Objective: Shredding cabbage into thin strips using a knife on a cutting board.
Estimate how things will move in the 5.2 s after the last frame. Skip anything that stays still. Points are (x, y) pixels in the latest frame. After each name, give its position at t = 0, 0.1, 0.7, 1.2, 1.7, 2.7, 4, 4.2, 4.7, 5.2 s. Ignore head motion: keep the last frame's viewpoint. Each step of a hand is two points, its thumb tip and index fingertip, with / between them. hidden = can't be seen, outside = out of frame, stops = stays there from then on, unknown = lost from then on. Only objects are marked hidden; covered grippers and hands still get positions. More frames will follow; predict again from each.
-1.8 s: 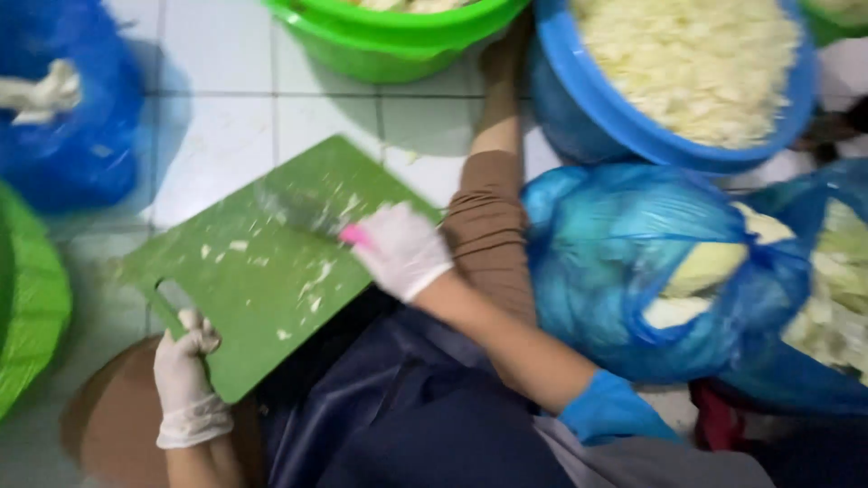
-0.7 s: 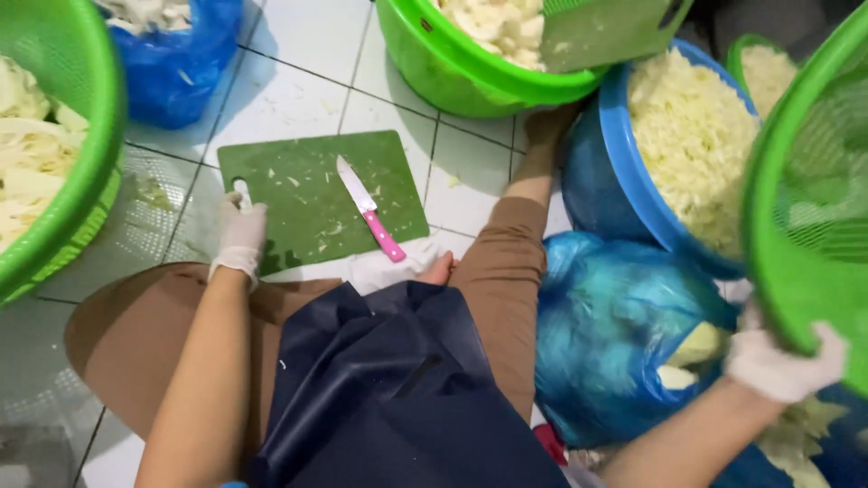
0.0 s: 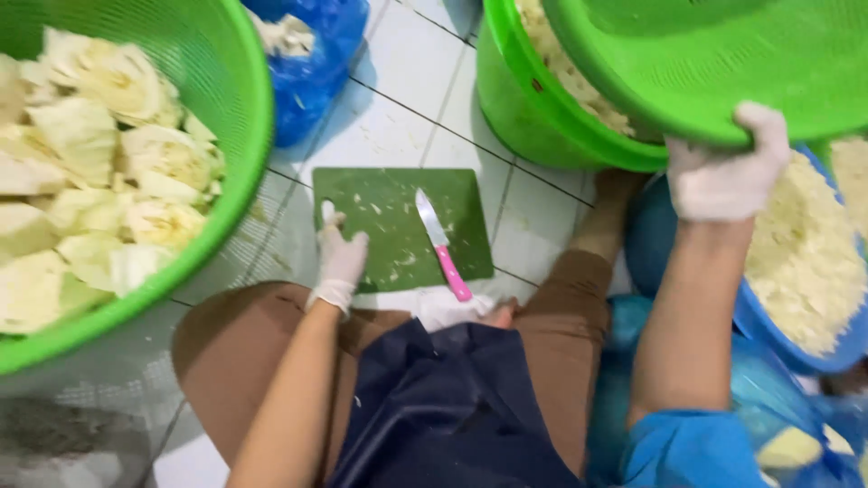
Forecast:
pink-handled knife: (442, 245) (442, 245) (442, 245) (442, 245) (440, 252) (449, 237) (415, 84) (358, 20) (568, 248) (604, 369)
empty green colander: (719, 61) (688, 28) hidden hidden hidden hidden hidden hidden hidden hidden
left hand: (358, 238)/(341, 219) (363, 237)/(346, 219) (364, 230)/(351, 217) (363, 228)/(350, 215) (350, 234)/(336, 221) (21, 156)/outside (120, 178)/(74, 113) (160, 203)/(115, 137) (240, 165)/(223, 133) (376, 203)/(342, 137)
right hand: (739, 113)/(734, 90) (706, 68)/(701, 52) unknown

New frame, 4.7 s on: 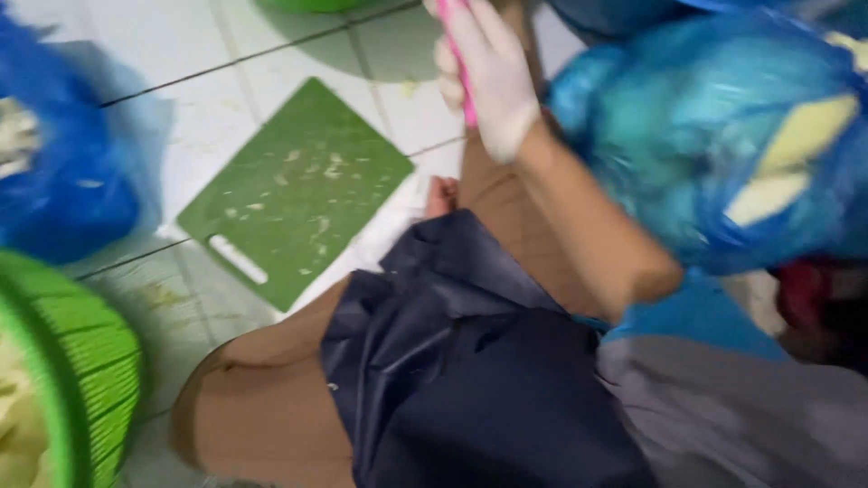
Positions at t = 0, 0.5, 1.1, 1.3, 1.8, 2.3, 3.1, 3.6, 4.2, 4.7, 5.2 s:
pink-handled knife: (458, 57) (610, 165) (298, 195) (295, 202) (354, 186) (390, 197) (372, 196) (332, 210) (318, 205) (299, 158) (229, 105)
cabbage wedge: hidden outside (249, 195) (266, 207) (280, 229) (295, 243) (273, 236) (277, 219) (269, 213) (250, 230) (257, 232)
left hand: (89, 227)/(60, 207) outside (279, 199)/(223, 192) (257, 202)/(231, 216) (269, 230)/(257, 234) (300, 243)/(266, 239) (299, 251)/(259, 242) (289, 246)/(259, 225) (288, 234)/(254, 218) (276, 239)/(234, 236) (267, 230)/(245, 241)
right hand: (458, 19)/(439, 23) (593, 204)/(587, 197) (297, 226)/(302, 217) (302, 227)/(301, 213) (367, 221)/(360, 210) (397, 230)/(393, 224) (372, 231)/(382, 228) (346, 228)/(361, 219) (325, 221)/(337, 215) (311, 185)/(321, 156) (242, 154)/(255, 166)

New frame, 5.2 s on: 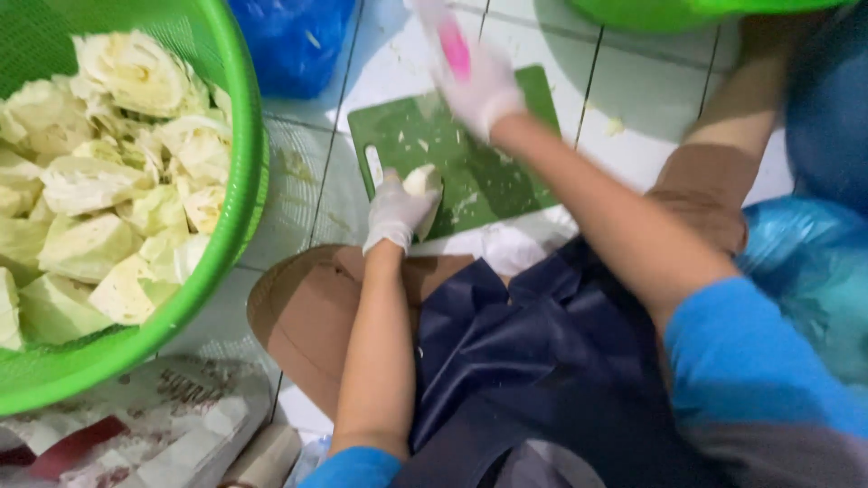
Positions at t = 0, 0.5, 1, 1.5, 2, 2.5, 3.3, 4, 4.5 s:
pink-handled knife: (448, 38) (480, 160) (447, 218) (451, 200) (459, 208) (451, 193) (461, 180) (454, 193) (454, 197)
cabbage wedge: (422, 184) (416, 182) (415, 183) (427, 180) (427, 182) (427, 180) (412, 185) (416, 172) (413, 166)
left hand: (436, 189)/(403, 186) (420, 162)/(378, 167) (410, 167)/(385, 159) (416, 165)/(406, 160) (424, 160)/(402, 157) (424, 164)/(400, 158) (404, 167)/(376, 162) (420, 166)/(394, 150) (416, 166)/(393, 154)
right hand: (458, 106)/(463, 123) (485, 174)/(494, 187) (461, 241)/(470, 240) (472, 226)/(474, 219) (477, 234)/(484, 230) (471, 220)/(471, 214) (477, 203)/(486, 198) (471, 216)/(483, 214) (470, 221)/(478, 217)

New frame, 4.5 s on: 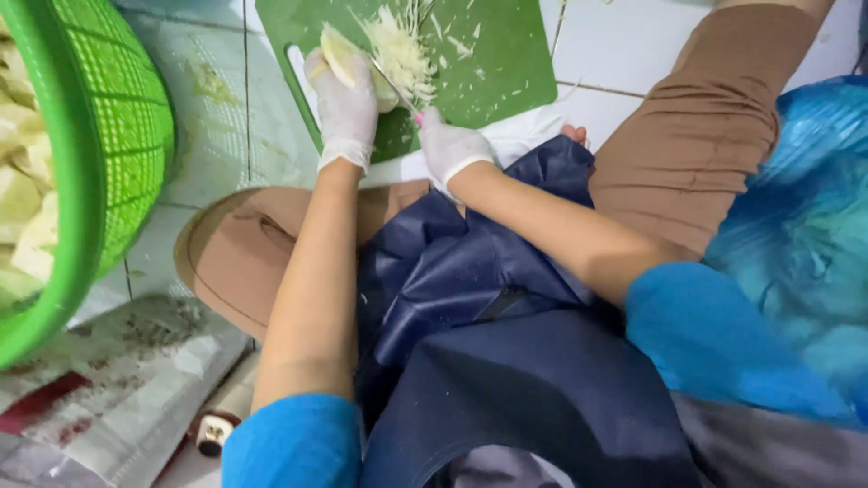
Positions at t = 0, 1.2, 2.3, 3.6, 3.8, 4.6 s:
pink-handled knife: (406, 103) (395, 96) (387, 92) (380, 96) (377, 84) (426, 88)
cabbage wedge: (353, 65) (352, 57) (355, 66) (352, 73) (347, 59) (382, 61)
left hand: (355, 65)/(326, 50) (340, 36)/(323, 32) (332, 44)/(316, 32) (322, 41)/(314, 32) (319, 31)/(306, 21) (365, 47)/(345, 33)
right hand: (425, 133)/(438, 127) (415, 133)/(426, 125) (405, 120)/(413, 121) (398, 124)/(414, 120) (394, 121)/(403, 117) (446, 123)/(456, 116)

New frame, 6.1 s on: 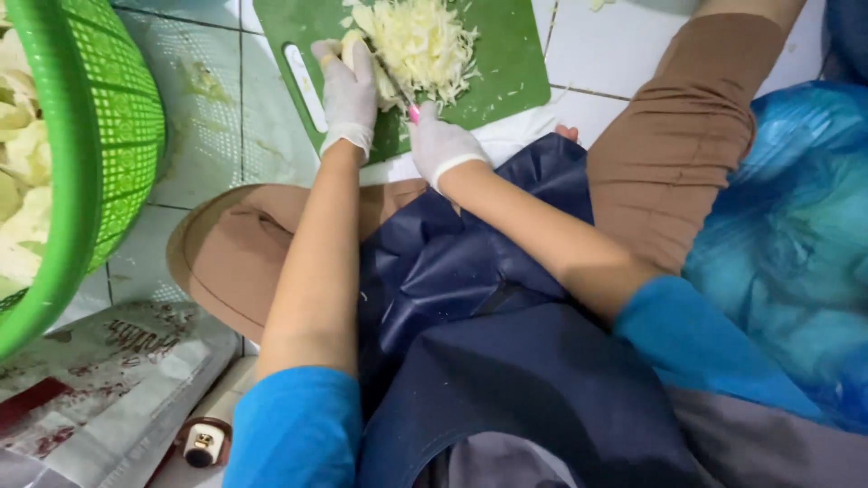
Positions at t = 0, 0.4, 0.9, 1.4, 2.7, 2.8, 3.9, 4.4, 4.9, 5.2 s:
left hand: (359, 51)/(341, 48) (358, 54)/(337, 57) (358, 45)/(334, 54) (348, 61)/(337, 68) (371, 56)/(364, 64) (370, 56)/(361, 55) (398, 76)/(362, 45) (383, 71)/(347, 58) (375, 55)/(364, 60) (372, 60)/(363, 70)
right hand: (415, 129)/(428, 129) (417, 130)/(429, 127) (411, 129)/(426, 124) (419, 123)/(439, 118) (417, 126)/(435, 123) (417, 137)/(431, 133) (423, 123)/(442, 120) (426, 119)/(447, 115) (425, 120)/(434, 117) (416, 130)/(427, 126)

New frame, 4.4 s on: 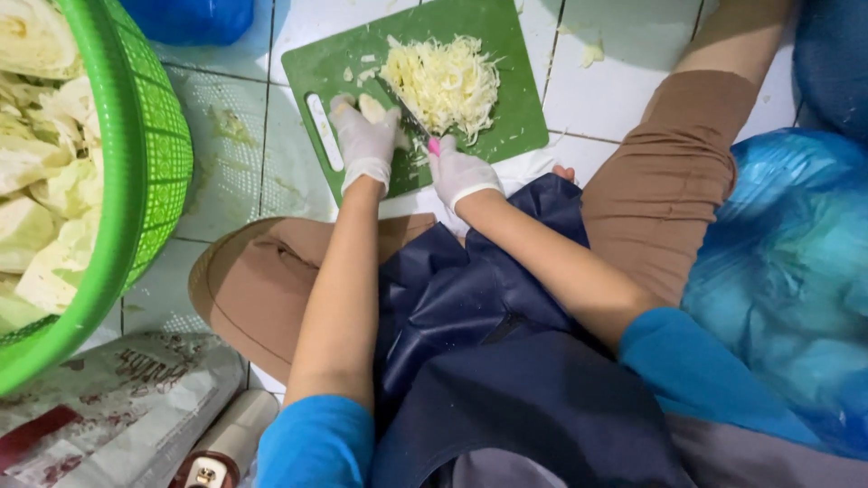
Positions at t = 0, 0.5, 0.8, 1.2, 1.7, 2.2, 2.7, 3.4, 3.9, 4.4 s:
pink-handled knife: (422, 129) (409, 131) (408, 136) (406, 139) (405, 134) (404, 132) (412, 130) (401, 145) (400, 141) (409, 137)
left hand: (390, 112)/(356, 100) (383, 97)/(373, 102) (379, 102)/(371, 111) (374, 101)/(372, 111) (360, 112)/(367, 124) (369, 98)/(365, 107) (355, 110)/(351, 106) (367, 118)/(352, 105) (362, 114)/(358, 114) (355, 116)/(350, 121)
right hand: (430, 156)/(450, 151) (430, 156)/(437, 152) (421, 166)/(432, 162) (416, 167)/(434, 156) (415, 159)/(433, 153) (414, 164)/(429, 161) (422, 161)/(438, 154) (415, 175)/(430, 171) (411, 165)/(429, 161) (415, 160)/(434, 158)

